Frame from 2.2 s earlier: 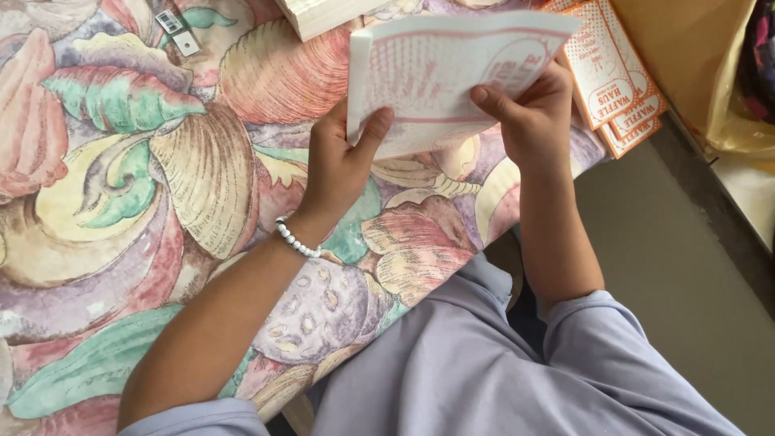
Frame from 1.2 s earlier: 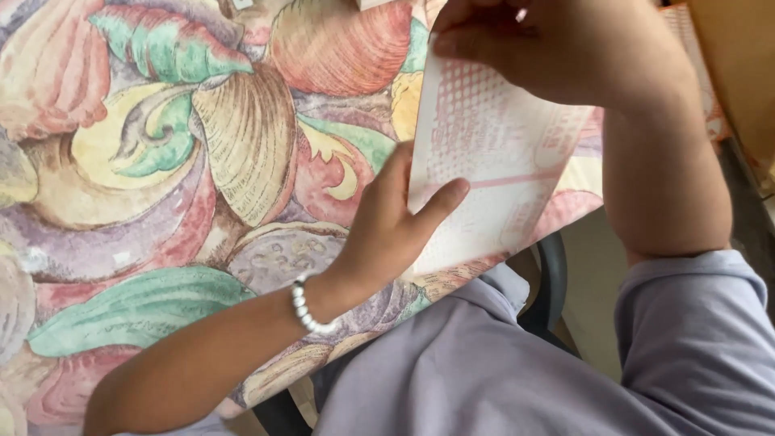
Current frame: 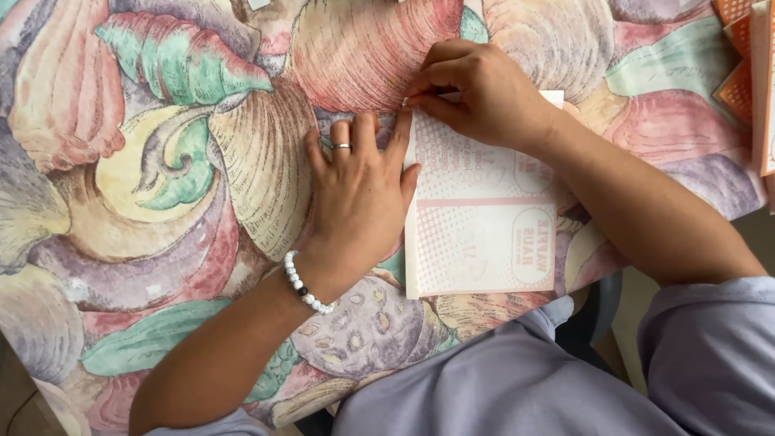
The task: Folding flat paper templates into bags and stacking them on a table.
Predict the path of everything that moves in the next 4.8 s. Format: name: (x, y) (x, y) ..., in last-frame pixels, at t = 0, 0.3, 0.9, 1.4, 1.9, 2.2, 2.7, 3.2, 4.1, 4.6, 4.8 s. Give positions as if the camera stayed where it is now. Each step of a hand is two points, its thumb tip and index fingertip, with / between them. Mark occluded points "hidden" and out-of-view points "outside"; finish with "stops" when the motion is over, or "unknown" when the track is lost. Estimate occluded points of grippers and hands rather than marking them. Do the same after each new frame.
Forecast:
left hand: (417, 166)/(403, 115) (419, 166)/(401, 105) (420, 166)/(404, 116) (416, 167)/(402, 115) (420, 166)/(404, 116) (418, 165)/(406, 111) (421, 169)/(406, 106) (407, 152)/(424, 100) (415, 136)/(432, 102) (419, 145)/(436, 105) (418, 141)/(448, 96)
right hand: (409, 101)/(412, 96) (417, 103)/(409, 96) (437, 113)/(440, 115) (442, 126)/(455, 130) (439, 127)/(438, 121) (441, 125)/(431, 114) (430, 121)/(441, 123) (454, 122)/(445, 126) (579, 92)/(535, 98) (546, 104)/(535, 102) (541, 108)/(531, 101)

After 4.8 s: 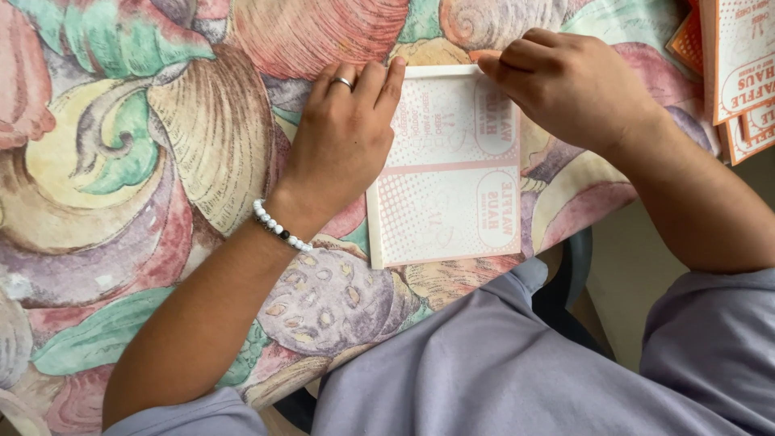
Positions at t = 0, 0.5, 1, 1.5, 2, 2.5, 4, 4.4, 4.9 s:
white and orange printed paper bag template: (446, 167) (445, 167) (445, 169) (446, 168) (443, 166) (444, 163) (448, 168) (444, 165) (467, 165)
left hand: (373, 107)/(399, 57) (394, 120)/(401, 67) (395, 126)/(399, 70) (402, 125)/(409, 68) (410, 126)/(417, 67) (410, 122)/(402, 64) (381, 112)/(390, 77) (423, 103)/(396, 52) (431, 106)/(419, 101)
right hand: (497, 68)/(486, 61) (499, 83)/(494, 79) (493, 82)/(493, 80) (495, 80)/(466, 65) (499, 78)/(450, 63) (502, 76)/(488, 74) (430, 87)/(424, 87) (512, 88)/(500, 79) (534, 134)/(615, 33)

